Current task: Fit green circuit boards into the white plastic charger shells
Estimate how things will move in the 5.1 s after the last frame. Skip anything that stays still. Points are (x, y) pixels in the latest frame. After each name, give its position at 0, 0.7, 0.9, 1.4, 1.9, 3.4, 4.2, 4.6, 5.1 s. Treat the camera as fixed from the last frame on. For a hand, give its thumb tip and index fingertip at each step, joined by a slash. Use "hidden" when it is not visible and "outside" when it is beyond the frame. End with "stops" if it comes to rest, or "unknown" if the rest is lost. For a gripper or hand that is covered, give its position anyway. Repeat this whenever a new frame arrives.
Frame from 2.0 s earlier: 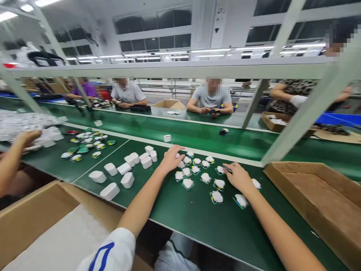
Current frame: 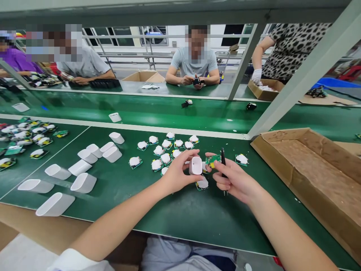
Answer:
white plastic charger shell: (196, 166) (197, 167) (196, 165) (197, 165) (197, 166) (195, 179) (199, 180) (194, 165) (195, 172)
green circuit board: (213, 160) (216, 162) (215, 159) (217, 156) (217, 156) (204, 179) (202, 177) (195, 166) (198, 172)
black tweezers: (223, 164) (224, 168) (223, 168) (224, 169) (226, 173) (222, 181) (211, 169) (228, 148) (232, 168)
left hand: (203, 178)/(199, 152) (205, 179)/(203, 157) (204, 177)/(202, 156) (204, 178)/(203, 156) (204, 179)/(203, 156) (208, 192)/(208, 175) (199, 181)/(204, 176) (200, 175)/(197, 162) (198, 178)/(202, 167)
right hand: (214, 155)/(206, 155) (218, 148)/(210, 152) (218, 148)/(211, 153) (221, 145)/(211, 154) (216, 158)/(214, 151) (200, 187)/(201, 170) (194, 180)/(197, 156) (226, 143)/(224, 144) (215, 167)/(218, 167)

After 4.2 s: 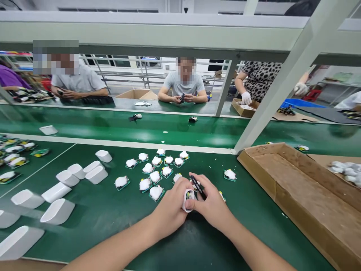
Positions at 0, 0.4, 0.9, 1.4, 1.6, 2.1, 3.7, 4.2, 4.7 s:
white plastic charger shell: (188, 200) (184, 183) (186, 191) (184, 191) (182, 190) (179, 167) (151, 137) stops
green circuit board: (190, 197) (183, 185) (186, 191) (183, 192) (181, 190) (180, 167) hidden hidden hidden
black tweezers: (198, 187) (214, 165) (215, 187) (210, 206) (220, 209) (215, 200) (229, 168) (223, 173) (215, 171)
white plastic charger shell: (104, 156) (104, 156) (104, 156) (104, 156) (104, 156) (104, 156) (115, 147) (175, 164) (184, 181)
green circuit board: (230, 175) (230, 175) (230, 175) (230, 175) (230, 175) (230, 175) (231, 175) (216, 171) (205, 177)
left hand: (187, 201)/(192, 195) (188, 195)/(185, 181) (187, 198)/(190, 186) (188, 197)/(184, 188) (189, 193)/(181, 186) (184, 177)/(182, 162) (130, 142)/(126, 139) (182, 162)/(179, 150) (195, 190)/(190, 167)
right hand: (181, 201)/(185, 175) (212, 160)/(211, 161) (200, 186)/(203, 186) (195, 197)/(192, 203) (200, 199)/(200, 206) (201, 191)/(200, 195) (219, 169)/(226, 171) (213, 161)/(213, 166) (204, 176)/(204, 165)

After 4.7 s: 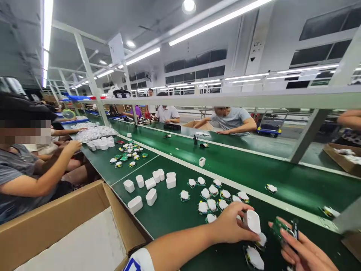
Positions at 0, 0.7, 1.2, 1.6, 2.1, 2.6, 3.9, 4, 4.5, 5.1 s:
black tweezers: (296, 232) (304, 245) (300, 244) (299, 249) (284, 255) (284, 256) (285, 263) (285, 263) (280, 245) (299, 232)
white plastic charger shell: (252, 221) (260, 230) (256, 221) (256, 231) (257, 237) (258, 242) (257, 242) (257, 242) (258, 238) (257, 230)
green circuit board: (280, 230) (279, 235) (275, 236) (272, 238) (259, 243) (258, 247) (257, 248) (257, 249) (253, 242) (250, 232)
left hand: (264, 240)/(256, 209) (270, 254)/(267, 228) (268, 240)/(258, 215) (271, 260)/(259, 230) (271, 260)/(270, 243) (261, 255)/(267, 244) (266, 258)/(265, 245) (267, 258)/(265, 244) (264, 253)/(264, 238) (260, 248)/(260, 225)
right hand: (278, 229)/(276, 216) (274, 238)/(277, 219) (274, 240)/(274, 219) (267, 240)/(273, 225) (254, 246)/(256, 226) (257, 247)/(256, 231) (258, 249)/(255, 231) (257, 248)/(254, 230) (255, 243)/(257, 233) (288, 221)/(276, 218)

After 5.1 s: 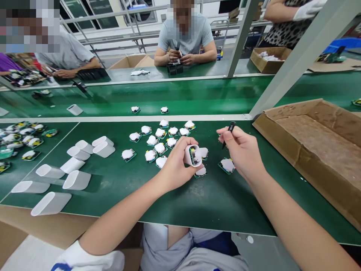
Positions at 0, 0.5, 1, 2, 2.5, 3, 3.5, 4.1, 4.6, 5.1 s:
black tweezers: (228, 135) (245, 162) (229, 182) (191, 148) (196, 147) (196, 149) (197, 150) (196, 151) stops
green circuit board: (195, 156) (192, 154) (193, 158) (188, 151) (190, 151) (192, 152) (193, 152) (193, 154) stops
left hand: (201, 165)/(198, 148) (200, 164)/(199, 148) (197, 163)/(196, 155) (191, 149)/(193, 146) (192, 150)/(194, 145) (194, 154)/(196, 149) (197, 155)/(196, 150) (196, 155)/(197, 150) (196, 156)/(198, 151) (195, 159)/(198, 151)
right hand: (220, 131)/(213, 133) (216, 152)/(212, 151) (205, 164)/(198, 167) (208, 157)/(196, 147) (215, 157)/(199, 144) (212, 160)/(196, 148) (216, 162)/(199, 149) (217, 160)/(200, 149) (216, 159)/(199, 150) (218, 157)/(204, 152)

